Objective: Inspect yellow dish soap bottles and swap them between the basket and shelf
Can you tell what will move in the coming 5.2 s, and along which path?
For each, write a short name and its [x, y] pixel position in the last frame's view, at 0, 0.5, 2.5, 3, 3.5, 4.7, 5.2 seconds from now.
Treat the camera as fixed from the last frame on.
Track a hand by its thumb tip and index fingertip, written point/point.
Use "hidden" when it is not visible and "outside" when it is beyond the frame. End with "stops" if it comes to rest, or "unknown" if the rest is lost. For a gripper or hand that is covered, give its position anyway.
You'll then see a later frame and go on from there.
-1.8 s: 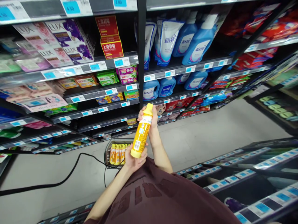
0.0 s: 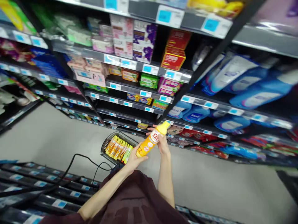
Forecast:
yellow dish soap bottle: [152, 140] [138, 141] hidden hidden [145, 104] hidden hidden
left hand: [150, 156]/[145, 141] [127, 148]/[129, 141] [133, 157]/[136, 157] [132, 157]/[135, 158] [126, 157]/[128, 156] [123, 157]/[122, 157] [124, 158]/[125, 154]
right hand: [158, 131]/[154, 125] [135, 144]/[138, 138] unknown

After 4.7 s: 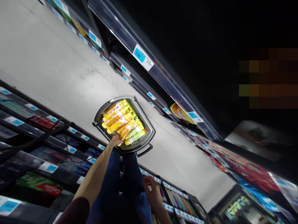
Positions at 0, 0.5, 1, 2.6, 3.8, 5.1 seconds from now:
yellow dish soap bottle: [124, 131] [132, 184] hidden hidden hidden hidden
left hand: [124, 136]/[122, 134] [130, 188]/[133, 168] outside unknown
right hand: [144, 181]/[142, 180] [142, 201]/[144, 187] unknown

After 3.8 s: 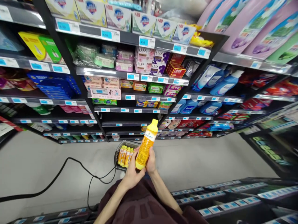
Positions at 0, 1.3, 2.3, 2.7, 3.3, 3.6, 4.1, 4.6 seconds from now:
yellow dish soap bottle: [147, 144] [148, 146] [149, 147] [149, 148] [149, 150] [148, 152] stops
left hand: [144, 168]/[139, 152] [143, 167]/[139, 155] [141, 162]/[144, 159] [139, 159]/[145, 158] [144, 170]/[138, 162] [144, 171]/[141, 159] [146, 173]/[145, 165] [145, 172]/[145, 165]
right hand: [151, 147]/[141, 148] [153, 145]/[142, 143] [155, 143]/[145, 145] [155, 144]/[145, 145] [150, 144]/[147, 143] [153, 144]/[147, 147] [157, 144]/[150, 142] [156, 144]/[149, 143]

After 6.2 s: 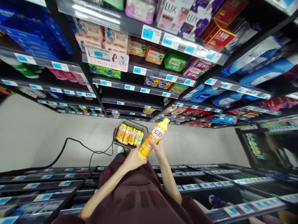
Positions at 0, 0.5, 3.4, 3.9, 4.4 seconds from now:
yellow dish soap bottle: [154, 139] [152, 133] hidden [149, 93] [149, 93]
left hand: [146, 159]/[146, 151] [142, 145]/[144, 137] [151, 139]/[153, 140] [142, 142]/[143, 140] [126, 138]/[122, 137]

